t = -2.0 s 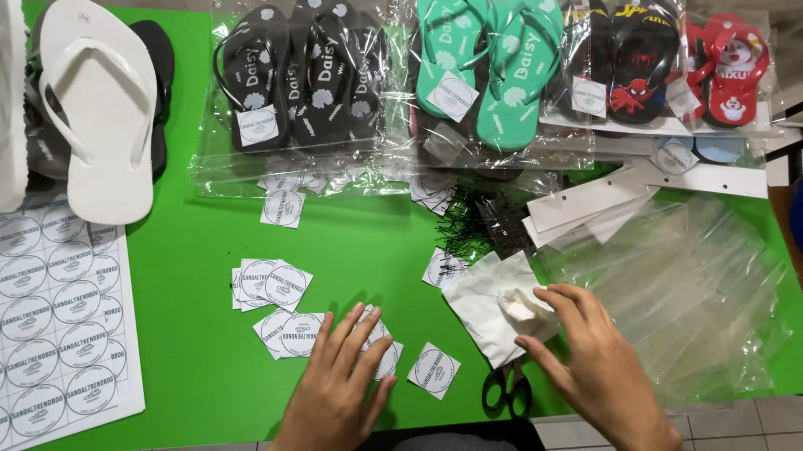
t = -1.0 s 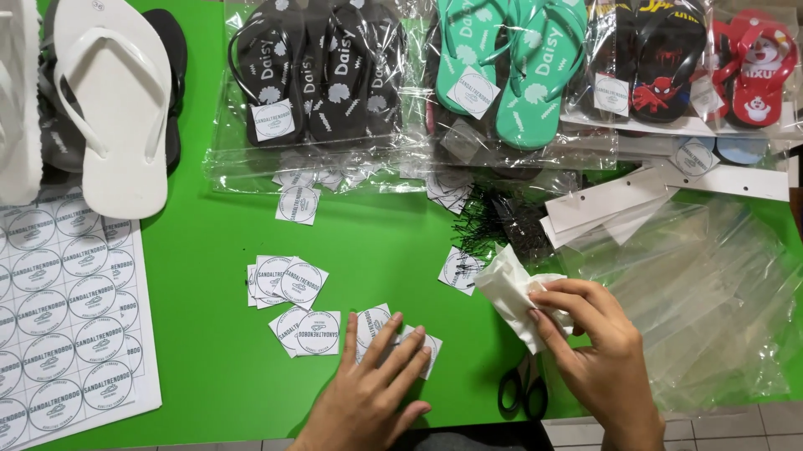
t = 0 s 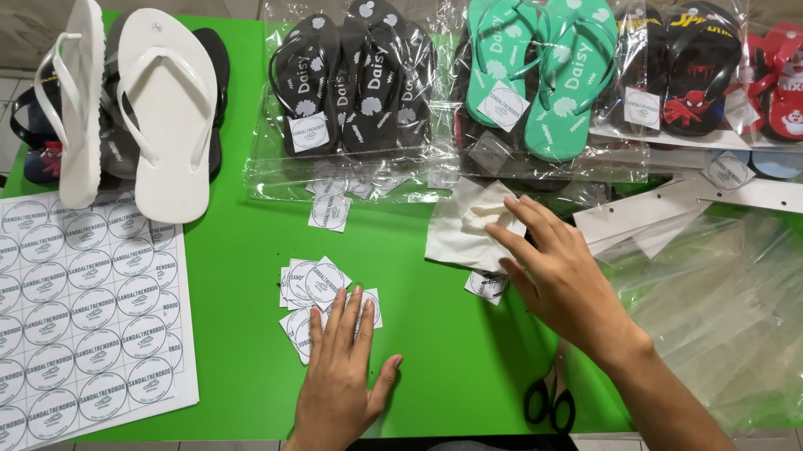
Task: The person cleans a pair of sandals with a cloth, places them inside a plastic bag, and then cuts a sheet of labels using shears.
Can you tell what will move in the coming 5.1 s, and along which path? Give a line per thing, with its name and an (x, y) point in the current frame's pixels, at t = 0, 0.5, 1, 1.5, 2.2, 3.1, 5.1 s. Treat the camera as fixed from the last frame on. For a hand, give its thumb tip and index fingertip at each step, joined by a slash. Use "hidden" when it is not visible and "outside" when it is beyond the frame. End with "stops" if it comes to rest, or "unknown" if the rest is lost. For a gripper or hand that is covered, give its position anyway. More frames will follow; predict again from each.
black-handled scissors: (553, 386) (553, 386) (562, 382) (565, 385) (564, 384) (493, 395) (503, 366)
sheet of round printed labels: (83, 311) (83, 311) (83, 311) (83, 311) (83, 311) (85, 330) (345, 366)
bunch of small cut labels: (336, 321) (335, 318) (338, 317) (351, 308) (342, 309) stops
left hand: (400, 359)/(370, 302) (378, 351)/(351, 295) (375, 346)/(349, 290) (383, 347)/(353, 281) (157, 345)/(76, 342) (179, 335)/(107, 328) (318, 384)/(316, 346)
right hand: (508, 265)/(492, 233) (528, 383)/(533, 352) (549, 404)/(562, 382) (545, 414)/(566, 373) (562, 421)/(563, 362) (490, 416)/(474, 380) (477, 391)/(475, 355)

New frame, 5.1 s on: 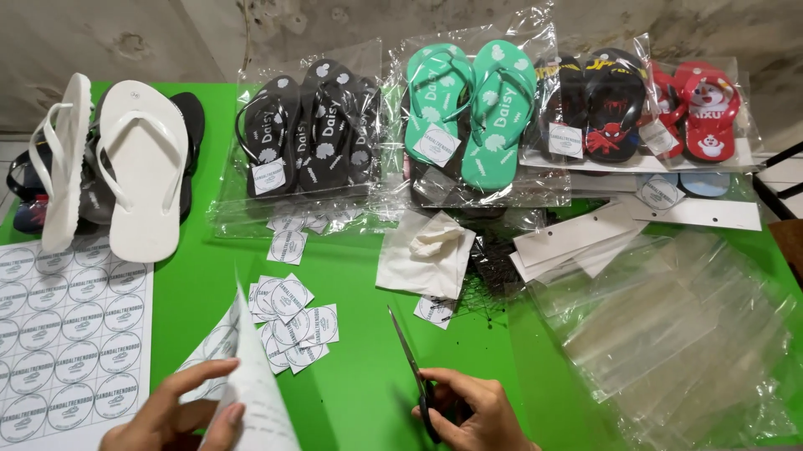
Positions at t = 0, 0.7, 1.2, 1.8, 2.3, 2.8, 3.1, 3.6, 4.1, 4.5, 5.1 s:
black-handled scissors: (418, 376) (436, 367) (428, 331) (468, 334) (585, 350) (510, 322) (474, 308) (474, 309) (448, 324) (429, 360) (415, 366)
sheet of round printed labels: (241, 370) (295, 322) (270, 336) (323, 330) (436, 296) (382, 287) (309, 247) (333, 256) (298, 236) (294, 223) (298, 232)
left hand: (255, 404)/(255, 367) (370, 352)/(385, 332) (356, 352)/(379, 315) (309, 268)/(310, 247) (334, 283)/(328, 276) (301, 272)/(344, 272) (241, 248)/(242, 239) (283, 293)/(282, 291) (276, 248)/(294, 227) (268, 240)/(282, 243) (276, 249)/(295, 238)
right hand: (424, 411)/(420, 375) (413, 414)/(424, 373) (403, 366)/(421, 332) (430, 355)/(453, 332) (530, 376)/(567, 326) unknown

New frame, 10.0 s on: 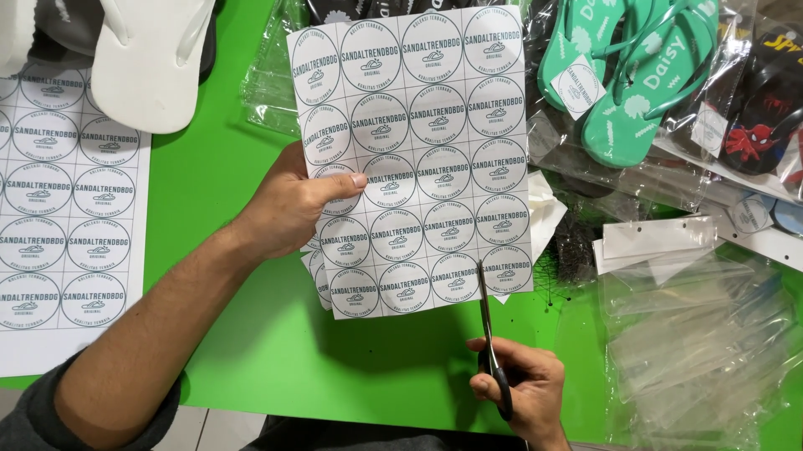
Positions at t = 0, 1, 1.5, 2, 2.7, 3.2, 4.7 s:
sheet of round printed labels: (413, 165) (417, 170) (419, 170) (419, 168) (425, 176) (425, 176) (430, 180)
left hand: (365, 180)/(381, 164) (371, 182)/(388, 164) (371, 185)/(384, 172) (373, 182)/(392, 159) (377, 189)/(395, 154) (377, 191)/(395, 156) (382, 194)/(400, 166)

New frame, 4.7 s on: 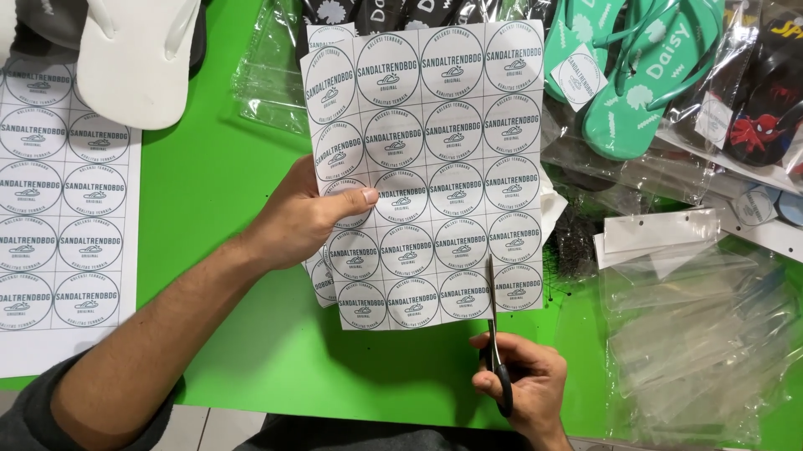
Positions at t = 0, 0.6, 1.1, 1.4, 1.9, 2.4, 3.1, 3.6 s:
sheet of round printed labels: (427, 178) (428, 181) (431, 185) (431, 184) (437, 190) (437, 189) (441, 197) (444, 202)
left hand: (377, 193)/(395, 164) (379, 196)/(399, 168) (382, 196)/(403, 169) (381, 198)/(401, 168) (387, 204)/(407, 169) (387, 203)/(406, 171) (391, 208)/(411, 172) (399, 212)/(426, 187)

